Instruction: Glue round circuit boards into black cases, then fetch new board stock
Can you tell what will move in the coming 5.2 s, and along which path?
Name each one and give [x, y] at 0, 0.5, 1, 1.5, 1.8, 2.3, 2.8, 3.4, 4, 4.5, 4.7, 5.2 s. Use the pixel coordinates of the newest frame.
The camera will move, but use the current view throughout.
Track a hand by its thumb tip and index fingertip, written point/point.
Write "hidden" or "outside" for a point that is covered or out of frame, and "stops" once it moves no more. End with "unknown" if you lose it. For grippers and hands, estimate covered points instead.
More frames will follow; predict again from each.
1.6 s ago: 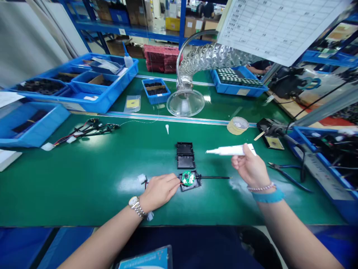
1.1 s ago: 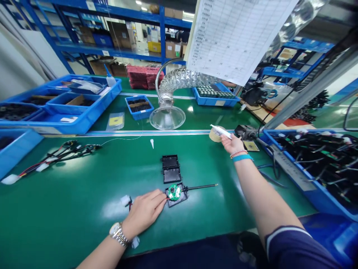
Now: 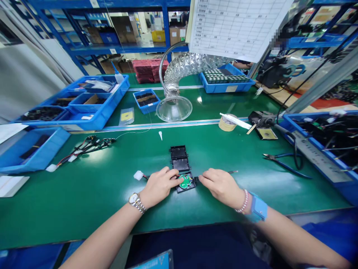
left hand: [171, 179]/[183, 181] [183, 201]/[186, 187] [183, 198]/[185, 187] [183, 199]/[185, 189] [183, 200]/[185, 190] [182, 199]/[184, 190] [182, 199]/[184, 189] [182, 199]/[184, 190] [182, 199]/[185, 189] [182, 199]/[186, 190] [178, 202]/[185, 189] [170, 186]/[171, 191]
right hand: [204, 181]/[200, 181] [203, 185]/[200, 185] [197, 183]/[202, 191] [198, 183]/[196, 181] [198, 184]/[195, 183] [194, 178]/[200, 187] [196, 184]/[192, 184] [196, 184]/[197, 186] [196, 188]/[189, 183] [191, 194]/[187, 188] [191, 195]/[185, 190] [190, 195]/[185, 191]

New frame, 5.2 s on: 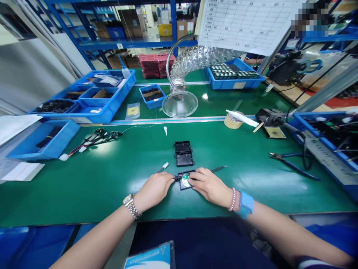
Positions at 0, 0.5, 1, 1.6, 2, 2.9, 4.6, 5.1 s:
black plastic case: [187, 180] [187, 180] [187, 179] [187, 179] [187, 180] [189, 180] outside hidden
left hand: [174, 179]/[175, 184] [176, 178]/[176, 184] [173, 184]/[176, 186] [173, 182]/[176, 183] [174, 184]/[177, 182] [175, 184]/[180, 178] unknown
right hand: [193, 188]/[188, 185] [193, 187]/[189, 186] [189, 187]/[182, 181] [188, 190]/[184, 179] [185, 190]/[181, 177] [195, 188]/[189, 176] outside outside

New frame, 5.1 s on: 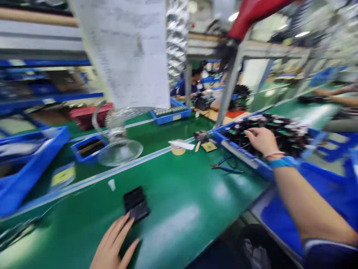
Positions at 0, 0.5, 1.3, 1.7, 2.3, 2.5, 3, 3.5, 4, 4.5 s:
white glue tube: [182, 145] [182, 145] [182, 145] [182, 145] [182, 145] [182, 145] [182, 145] [182, 145] [183, 144] [173, 212]
black plastic case with open lid: [136, 205] [140, 222] [142, 236] stops
round green circuit board with cables: hidden hidden outside outside [103, 224] [94, 232] [140, 241] stops
left hand: [136, 241]/[137, 218] [142, 247]/[139, 219] [11, 236]/[6, 244] outside/[25, 235] [99, 242]/[108, 229] [92, 245]/[97, 246] [127, 259]/[132, 258] [128, 258]/[133, 259] [128, 257]/[132, 260] [128, 260]/[131, 263]
right hand: [244, 133]/[246, 133] [160, 219]/[153, 214] [148, 261]/[139, 249] [89, 265]/[83, 250] [98, 259]/[107, 256] [123, 231]/[122, 237] [163, 232]/[164, 229] [178, 163]/[178, 166] [197, 141]/[188, 145] [175, 202]/[167, 206]

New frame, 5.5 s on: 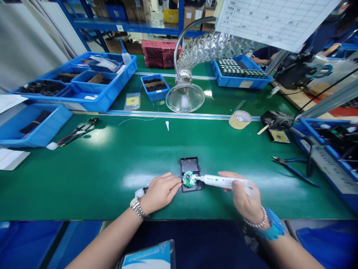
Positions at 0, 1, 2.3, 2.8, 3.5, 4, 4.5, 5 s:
white glue tube: [226, 182] [223, 189] [226, 184] [212, 185] [203, 185] [246, 119] [254, 119] [254, 119]
left hand: [180, 186]/[179, 189] [181, 186]/[180, 188] [180, 186]/[180, 188] [180, 186]/[180, 188] [180, 185]/[181, 187] [180, 185]/[181, 188] [181, 185]/[182, 187] [177, 179]/[190, 183]
right hand: [234, 181]/[220, 175] [230, 187]/[218, 181] [233, 184]/[221, 177] [219, 184]/[207, 179] [204, 185]/[197, 183] [257, 123]/[250, 121] [208, 181]/[206, 176] [219, 181]/[213, 181]

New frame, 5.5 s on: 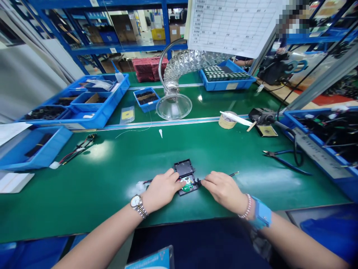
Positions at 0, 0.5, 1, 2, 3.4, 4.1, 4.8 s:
left hand: [177, 185]/[185, 184] [182, 197]/[187, 188] [183, 198]/[187, 189] [183, 197]/[187, 190] [182, 197]/[188, 190] [182, 197]/[187, 190] [169, 192]/[174, 180]
right hand: [206, 185]/[202, 184] [204, 185]/[202, 185] [198, 184]/[200, 185] [201, 184]/[196, 182] [201, 182]/[200, 187] [193, 194]/[190, 186] [193, 195]/[186, 188]

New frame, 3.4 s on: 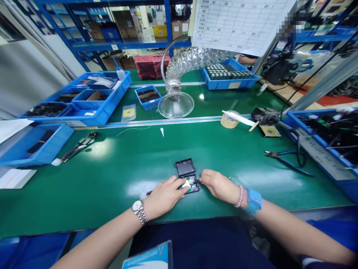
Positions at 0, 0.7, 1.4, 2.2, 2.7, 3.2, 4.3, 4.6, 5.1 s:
left hand: [184, 196]/[190, 189] [184, 196]/[189, 189] [170, 190]/[176, 179] [174, 185]/[176, 186] [175, 188]/[175, 190] [176, 187]/[176, 189] [180, 201]/[184, 183] [185, 196]/[187, 183] [179, 198]/[178, 185]
right hand: [203, 181]/[201, 186] [194, 193]/[191, 185] [195, 194]/[188, 187] [194, 193]/[188, 189] [193, 192]/[185, 184] [190, 194]/[185, 180] [204, 193]/[197, 178] [200, 191]/[195, 185] [192, 197]/[185, 185]

